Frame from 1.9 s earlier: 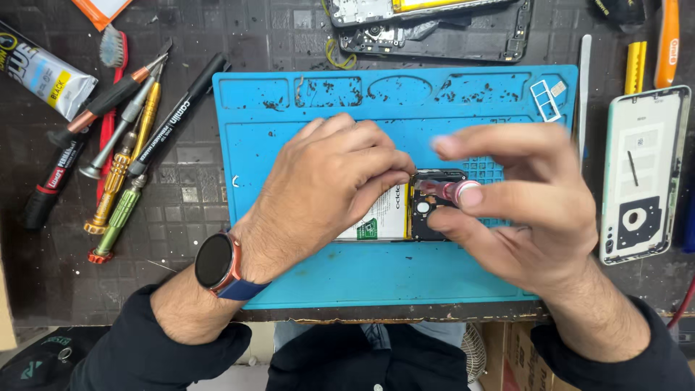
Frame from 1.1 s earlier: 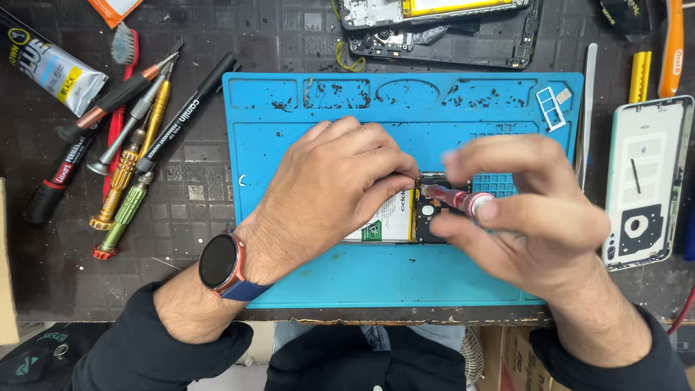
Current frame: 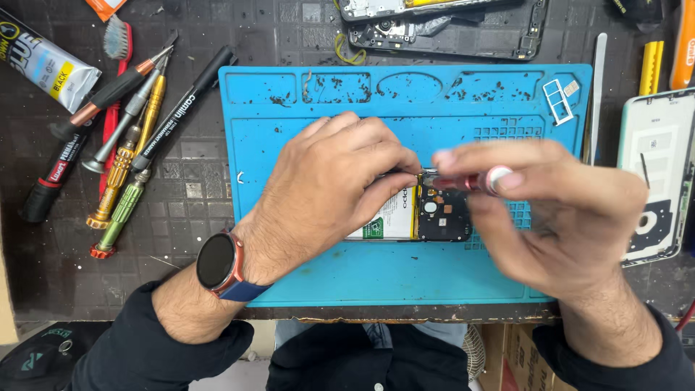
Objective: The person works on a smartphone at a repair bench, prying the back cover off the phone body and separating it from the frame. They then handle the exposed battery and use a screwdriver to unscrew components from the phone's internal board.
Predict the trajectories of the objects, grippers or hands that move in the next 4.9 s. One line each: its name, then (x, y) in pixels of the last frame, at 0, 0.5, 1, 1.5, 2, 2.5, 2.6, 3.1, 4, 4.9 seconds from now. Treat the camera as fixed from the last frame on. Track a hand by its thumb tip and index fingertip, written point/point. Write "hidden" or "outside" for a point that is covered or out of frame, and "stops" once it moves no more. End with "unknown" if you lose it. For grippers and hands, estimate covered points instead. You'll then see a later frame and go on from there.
red precision screwdriver: (469, 181) (503, 172) (508, 172) (474, 183) (459, 219) (458, 216) (460, 216) (464, 218) (459, 218) (498, 194)
left hand: (407, 186)/(407, 168) (406, 188)/(410, 173) (406, 188)/(407, 175) (406, 186)/(407, 175) (403, 185)/(406, 175) (402, 185)/(406, 173) (406, 180)/(410, 169) (409, 165)/(410, 155) (407, 182)/(411, 167) (416, 200)/(420, 188)
right hand: (466, 199)/(497, 175) (492, 172)/(570, 154) (496, 172)/(580, 145) (470, 195)/(519, 154) (454, 219)/(470, 212) (442, 234)/(474, 225) (443, 232)/(478, 225) (459, 221)/(480, 216) (442, 230)/(475, 226) (493, 188)/(557, 169)

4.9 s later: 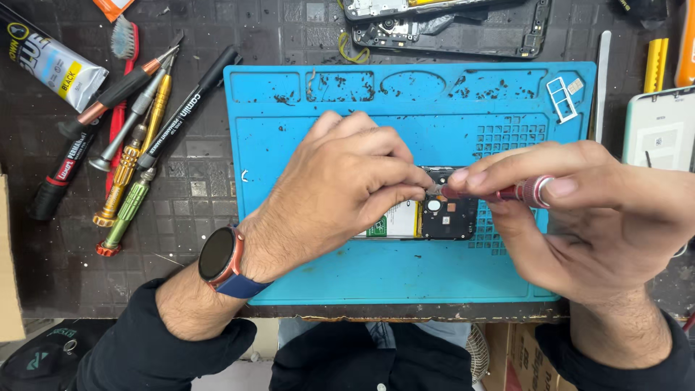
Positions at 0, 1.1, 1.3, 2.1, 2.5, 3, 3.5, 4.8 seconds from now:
red precision screwdriver: (502, 192) (525, 165) (488, 189) (468, 231) (451, 230) (462, 231) (465, 227) (458, 226)
left hand: (419, 198)/(423, 187) (351, 85)/(349, 74) (350, 92)/(349, 73) (399, 133)/(388, 122) (415, 163)/(403, 149) (419, 176)/(406, 162) (419, 179)/(406, 167) (421, 184)/(409, 172)
right hand: (497, 186)/(561, 166) (530, 164)/(592, 131) (489, 199)/(533, 162) (459, 236)/(488, 231) (447, 245)/(471, 245) (455, 238)/(479, 247) (463, 231)/(480, 223) (458, 245)/(478, 233)

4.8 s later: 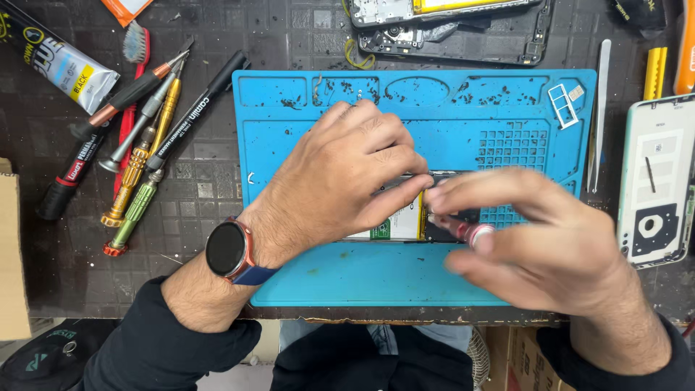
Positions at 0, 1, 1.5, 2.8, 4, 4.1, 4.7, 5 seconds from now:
red precision screwdriver: (460, 229) (503, 207) (530, 195) (493, 208) (504, 199) (507, 213) (510, 214) (512, 203)
left hand: (424, 188)/(412, 176) (423, 216)/(418, 202) (428, 207)/(420, 189) (370, 114)/(373, 92) (413, 259)/(439, 206) (411, 258)/(440, 206) (412, 252)/(437, 204) (414, 253)/(438, 204)
right hand: (460, 248)/(481, 236) (510, 202)/(561, 180) (541, 192)/(602, 167) (478, 223)/(507, 211) (491, 217)/(553, 194) (484, 217)/(549, 199) (504, 222)/(545, 212) (509, 212)/(579, 200)

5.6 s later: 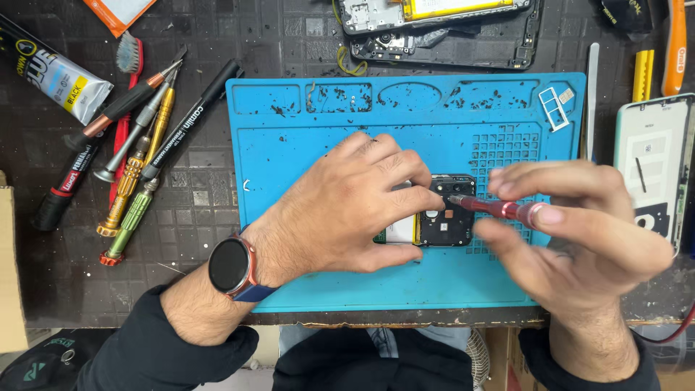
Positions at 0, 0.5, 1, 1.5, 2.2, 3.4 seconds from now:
red precision screwdriver: (500, 209) (529, 209) (554, 178) (552, 176) (530, 193) (541, 187)
left hand: (411, 254)/(435, 206) (431, 225)/(438, 195) (405, 163)/(398, 153) (381, 135)/(374, 124) (355, 108)/(354, 92) (404, 171)/(406, 157)
right hand: (486, 218)/(549, 199) (533, 208)/(603, 189) (552, 183)/(624, 163) (541, 186)/(612, 165) (526, 189)/(584, 189) (534, 189)/(604, 184)

